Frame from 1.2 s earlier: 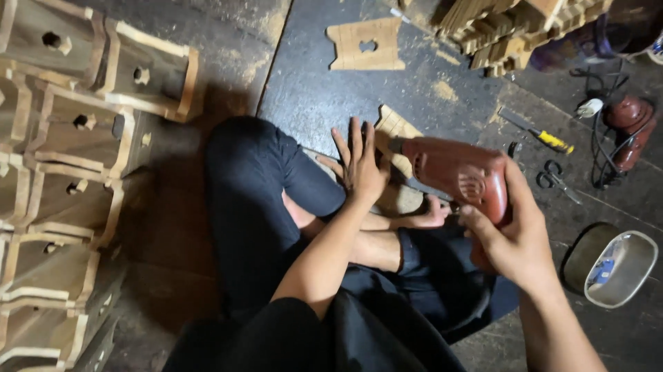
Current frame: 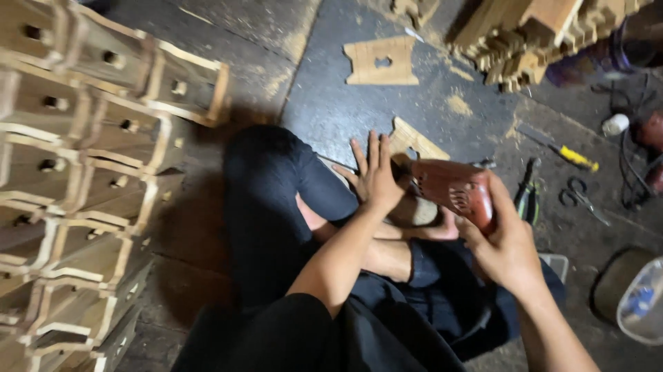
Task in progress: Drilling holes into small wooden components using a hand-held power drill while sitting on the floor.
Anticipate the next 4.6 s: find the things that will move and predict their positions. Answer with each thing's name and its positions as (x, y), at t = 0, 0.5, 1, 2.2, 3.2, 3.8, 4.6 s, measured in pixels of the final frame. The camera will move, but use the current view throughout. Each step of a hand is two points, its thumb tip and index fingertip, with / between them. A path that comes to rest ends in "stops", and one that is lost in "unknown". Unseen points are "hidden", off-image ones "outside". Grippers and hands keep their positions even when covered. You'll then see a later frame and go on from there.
red power drill: (454, 193) (531, 251) (512, 248) (462, 207) (451, 162) (433, 157) (462, 186)
small notched wooden plate with keyhole cutout: (412, 147) (421, 159) (402, 152) (410, 148) (402, 140) (401, 138) (409, 147)
left hand: (407, 179)/(384, 135) (412, 172)/(421, 134) (394, 176)/(399, 130) (399, 181)/(391, 126) (379, 149)/(379, 127) (394, 161)/(378, 125) (393, 163)/(386, 125)
right hand: (457, 220)/(482, 168) (536, 284)/(590, 256) (510, 278)/(554, 249) (463, 237)/(494, 189) (457, 192)/(488, 146) (442, 189)/(466, 136) (467, 213)/(498, 170)

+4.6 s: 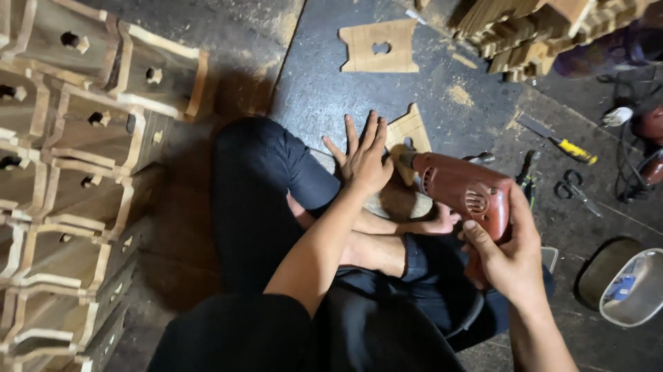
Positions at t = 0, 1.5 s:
red power drill: (463, 192) (555, 232)
left hand: (390, 160)/(384, 119) (421, 165)/(402, 115)
right hand: (468, 222)/(502, 176) (558, 269)/(567, 238)

